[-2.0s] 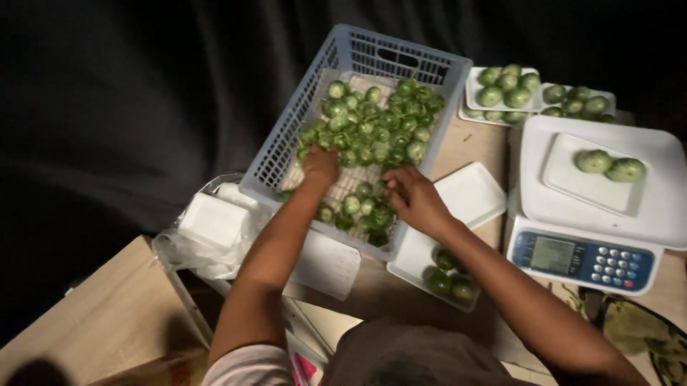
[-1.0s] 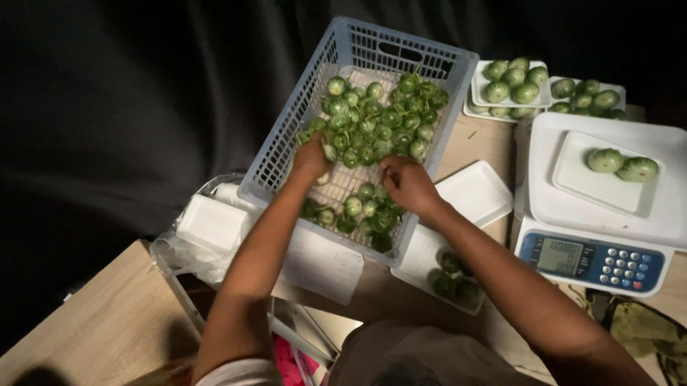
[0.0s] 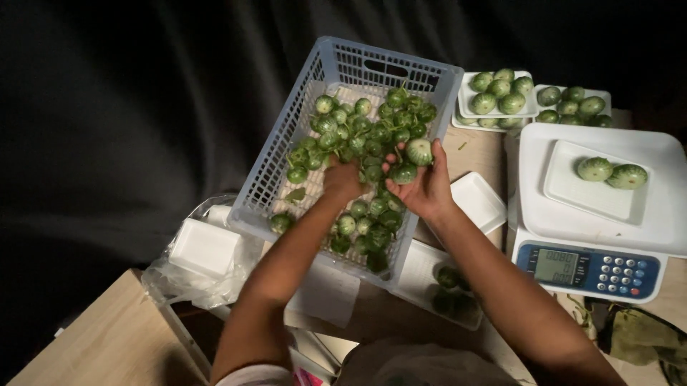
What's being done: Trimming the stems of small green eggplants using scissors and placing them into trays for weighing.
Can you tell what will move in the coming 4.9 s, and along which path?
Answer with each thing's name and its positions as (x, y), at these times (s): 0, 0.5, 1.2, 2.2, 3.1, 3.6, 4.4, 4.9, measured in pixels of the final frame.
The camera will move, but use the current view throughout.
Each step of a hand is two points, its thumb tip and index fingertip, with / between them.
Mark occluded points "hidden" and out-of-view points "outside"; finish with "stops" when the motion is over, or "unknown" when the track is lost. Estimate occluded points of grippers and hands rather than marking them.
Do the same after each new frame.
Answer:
black-handled scissors: hidden hidden hidden (535, 332) (565, 356) (581, 357) (592, 370) (581, 358)
pale green round eggplant: (419, 151) (417, 152) (479, 213) (504, 315) (552, 306) (574, 318) (589, 333) (593, 231)
dark green round eggplant: (403, 172) (400, 172) (474, 233) (549, 339) stops
small pale green eggplant: hidden (362, 149) (433, 193) hidden hidden hidden (515, 301) (515, 301)
green round eggplant: hidden (342, 148) (401, 186) hidden hidden (495, 304) stops
left hand: (369, 185)/(354, 165) (345, 159)/(340, 134) (422, 198)/(418, 174) (490, 294)/(502, 284) (552, 319)/(563, 287) (559, 327)/(576, 294) (557, 332)/(585, 313) (572, 233)/(568, 200)
right hand: (435, 140)/(399, 145) (436, 141)/(396, 146) (482, 210)/(468, 207) (534, 355)/(548, 347) (559, 373)/(556, 360) (573, 365)/(558, 366) (576, 371)/(567, 381) (562, 364)/(552, 365)

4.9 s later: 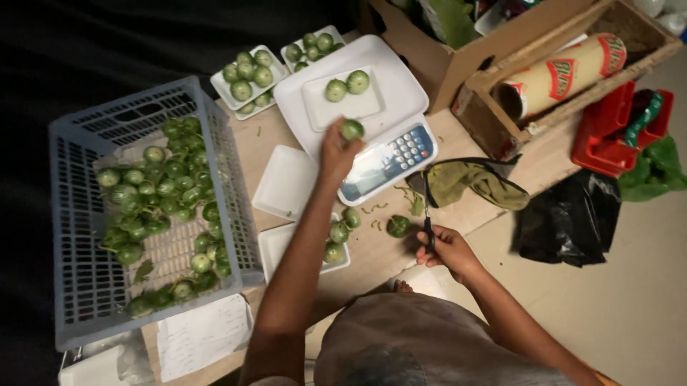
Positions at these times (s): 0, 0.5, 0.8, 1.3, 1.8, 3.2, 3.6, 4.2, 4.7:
black-handled scissors: (427, 220) (429, 219) (434, 216) (429, 213) (424, 214) (432, 174) (441, 173) (439, 181) (438, 184)
pale green round eggplant: (351, 131) (358, 101) stops
dark green round eggplant: (398, 226) (398, 226) (398, 226) (412, 225) (395, 178) (411, 142) (428, 141) (334, 103) (338, 109)
left hand: (362, 139)/(346, 117) (363, 116)/(355, 89) (394, 173)/(384, 159) (405, 237)/(410, 211) (403, 179)/(394, 165) (424, 154)/(408, 129) (438, 151)/(422, 131) (344, 115)/(328, 94) (346, 124)/(333, 100)
right hand: (418, 233)/(418, 239) (420, 235)/(419, 239) (424, 228)/(423, 233) (421, 219)/(418, 232) (417, 222)/(414, 233) (422, 168)/(419, 183) (429, 175)/(431, 190) (426, 185)/(424, 194) (425, 187)/(425, 195)

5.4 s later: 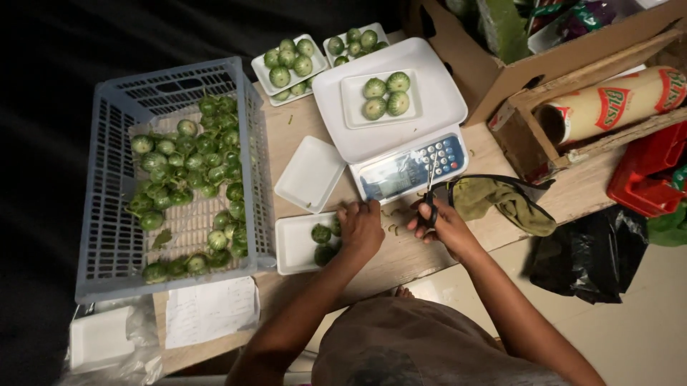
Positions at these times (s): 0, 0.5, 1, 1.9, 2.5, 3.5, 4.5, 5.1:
black-handled scissors: (429, 196) (440, 196) (427, 203) (457, 204) (470, 206) (469, 208) stops
small pale green eggplant: (390, 190) (409, 165) (391, 157) (449, 173) (418, 147) (343, 93) hidden hidden
striped green eggplant: (374, 89) (374, 89) (374, 89) (374, 89) (374, 89) (374, 89) hidden (388, 83)
left hand: (376, 225)/(373, 211) (410, 184)/(400, 146) (389, 162)/(389, 142) (444, 190)/(455, 160) (417, 157)/(418, 137) (343, 92)/(343, 81) (389, 98)/(401, 86) (383, 90)/(380, 73)
right hand: (421, 202)/(413, 208) (432, 202)/(422, 207) (417, 221)/(411, 213) (445, 210)/(439, 219) (453, 211)/(449, 217) (452, 214)/(448, 215) (455, 218)/(450, 219) (451, 220)/(448, 220)

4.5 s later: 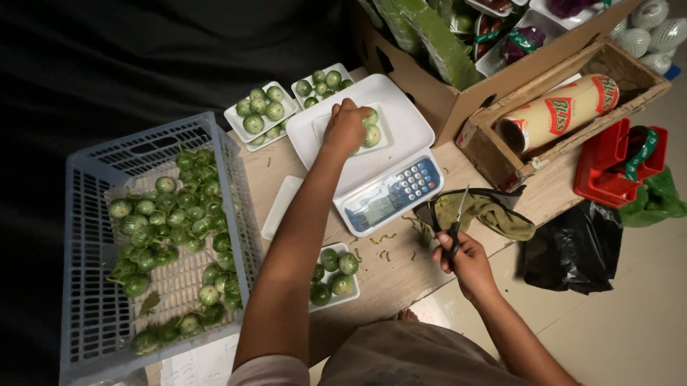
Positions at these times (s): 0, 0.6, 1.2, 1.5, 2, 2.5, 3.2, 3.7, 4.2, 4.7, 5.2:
black-handled scissors: (455, 226) (454, 226) (453, 232) (431, 235) (412, 244) (416, 259) (406, 269) (399, 269) (397, 269) (429, 240) (439, 241)
green round eggplant: (348, 264) (348, 264) (348, 264) (348, 264) (354, 260) (359, 237) (349, 229) (358, 228) (357, 224) (412, 217) (427, 216)
left hand: (361, 128)/(370, 116) (353, 122)/(349, 107) (339, 130)/(338, 121) (334, 209)/(335, 202) (360, 270)/(350, 245) (368, 249)/(357, 219) (354, 243)/(340, 210) (365, 243)/(352, 208) (349, 218)/(350, 207) (415, 217)/(403, 202) (434, 216)/(424, 201)
right hand: (441, 234)/(437, 235) (438, 237)/(435, 237) (438, 243)/(435, 243) (418, 245)/(416, 246) (402, 259)/(401, 258) (408, 278)/(405, 271) (403, 288)/(393, 280) (398, 290)/(388, 280) (395, 298)/(386, 281) (421, 258)/(414, 252) (429, 249)/(424, 257)

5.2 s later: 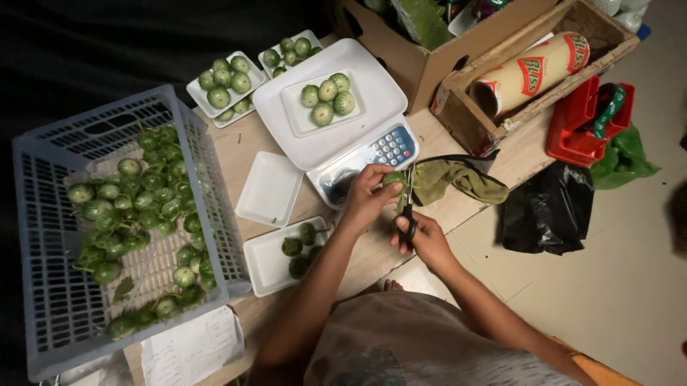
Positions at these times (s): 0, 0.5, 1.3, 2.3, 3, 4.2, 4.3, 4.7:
black-handled scissors: (408, 209) (406, 222) (394, 236) stops
green round eggplant: (394, 183) (397, 193) (301, 122) (301, 106) hidden hidden hidden hidden
left hand: (402, 184)/(393, 169) (404, 195)/(396, 183) (313, 132)/(298, 110) (307, 125)/(297, 113) (320, 100)/(320, 85) (327, 102)/(338, 91) stops
right hand: (398, 217)/(394, 225) (394, 232)/(398, 231) (380, 228)/(387, 225) (333, 135)/(333, 130) (351, 120)/(353, 98) stops

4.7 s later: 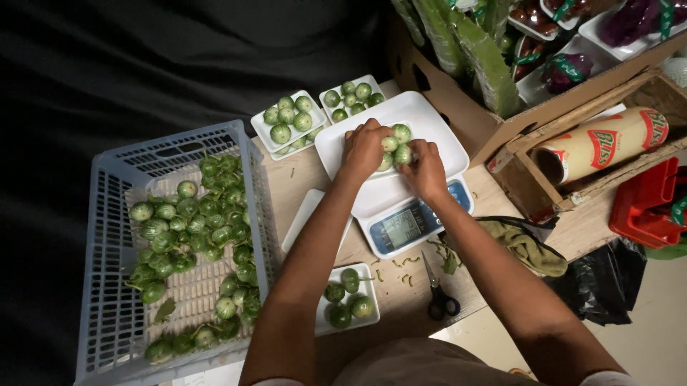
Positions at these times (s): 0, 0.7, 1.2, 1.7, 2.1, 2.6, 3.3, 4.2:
left hand: (380, 146)/(392, 136) (381, 173)/(368, 148) (391, 170)/(370, 158) (356, 158)/(346, 146) (360, 168)/(351, 154) (382, 144)/(388, 136) (377, 145)/(385, 140) (358, 142)/(361, 133)
right hand: (401, 167)/(409, 146) (407, 168)/(413, 139) (400, 157)/(393, 137) (410, 148)/(402, 130) (412, 148)/(399, 131) (411, 138)/(399, 119) (390, 137)/(394, 123) (404, 122)/(398, 121)

